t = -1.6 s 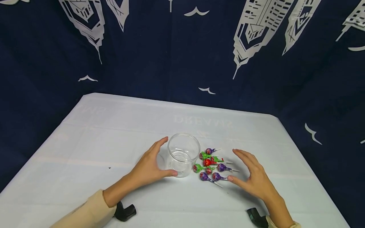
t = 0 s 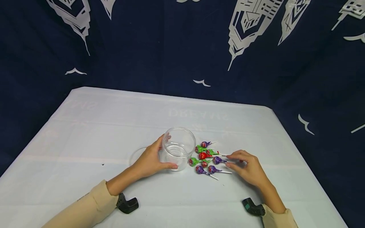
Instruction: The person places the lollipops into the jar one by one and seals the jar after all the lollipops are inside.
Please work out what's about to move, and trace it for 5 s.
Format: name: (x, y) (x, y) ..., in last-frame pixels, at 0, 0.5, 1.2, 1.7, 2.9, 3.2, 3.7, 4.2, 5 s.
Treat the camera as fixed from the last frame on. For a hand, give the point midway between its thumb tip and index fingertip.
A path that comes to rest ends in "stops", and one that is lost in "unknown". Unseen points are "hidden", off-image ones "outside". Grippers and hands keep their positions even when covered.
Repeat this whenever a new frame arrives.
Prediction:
purple lollipop: (217, 160) (217, 160) (217, 162) (219, 163) (221, 151) (218, 146) (211, 140) (203, 139) (186, 143)
right hand: (231, 161) (231, 163) (231, 165) (234, 165) (237, 157) (235, 152) (228, 145) (221, 142) (202, 140)

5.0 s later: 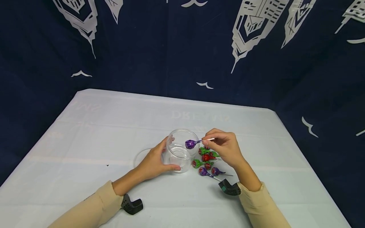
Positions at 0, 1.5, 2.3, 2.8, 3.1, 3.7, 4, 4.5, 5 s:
purple lollipop: (190, 144) (184, 153) stops
right hand: (207, 142) (217, 146) (225, 152) (225, 155) (224, 157) (223, 158) stops

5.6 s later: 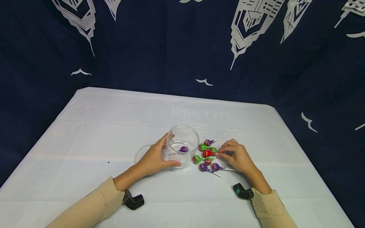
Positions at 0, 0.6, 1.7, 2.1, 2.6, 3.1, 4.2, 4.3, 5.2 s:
red lollipop: (206, 153) (206, 151) (208, 144) (209, 141) (209, 134) (203, 134) (192, 141) (182, 161) (182, 161)
right hand: (222, 155) (221, 154) (224, 147) (225, 144) (226, 138) (221, 136) (207, 138) (207, 138) (213, 140)

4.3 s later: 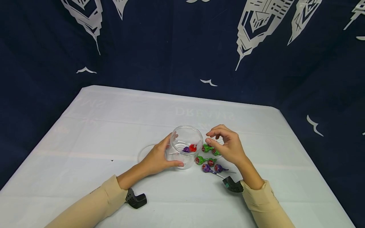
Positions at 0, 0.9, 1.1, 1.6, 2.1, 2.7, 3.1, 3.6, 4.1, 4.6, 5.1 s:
right hand: (211, 139) (217, 141) (220, 142) (227, 145) (230, 147) (228, 152) (230, 156) (231, 157) (231, 157) (231, 156) (234, 153)

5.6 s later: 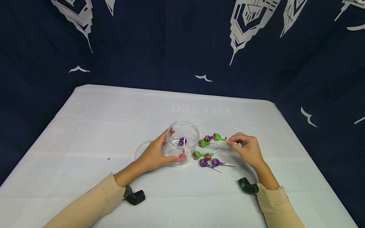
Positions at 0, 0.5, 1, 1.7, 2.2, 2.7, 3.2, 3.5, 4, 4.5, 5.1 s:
green lollipop: (216, 137) (216, 133) (216, 129) (208, 126) (200, 125) (193, 130) (182, 147) stops
right hand: (231, 143) (231, 139) (231, 134) (224, 128) (217, 125) (209, 127) (206, 129) (210, 131) (213, 131) (221, 128) (220, 133)

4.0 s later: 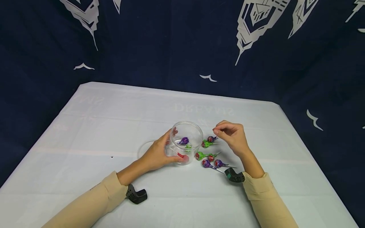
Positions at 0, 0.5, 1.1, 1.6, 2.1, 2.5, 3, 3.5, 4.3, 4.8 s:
purple lollipop: (210, 139) (210, 139) (210, 139) (210, 139) (210, 139) (210, 139) (210, 138) (212, 135) (216, 123) (214, 122)
right hand: (218, 132) (226, 130) (225, 134) (222, 137) (222, 138) (222, 139) (222, 139) (225, 135) (229, 125) (229, 121)

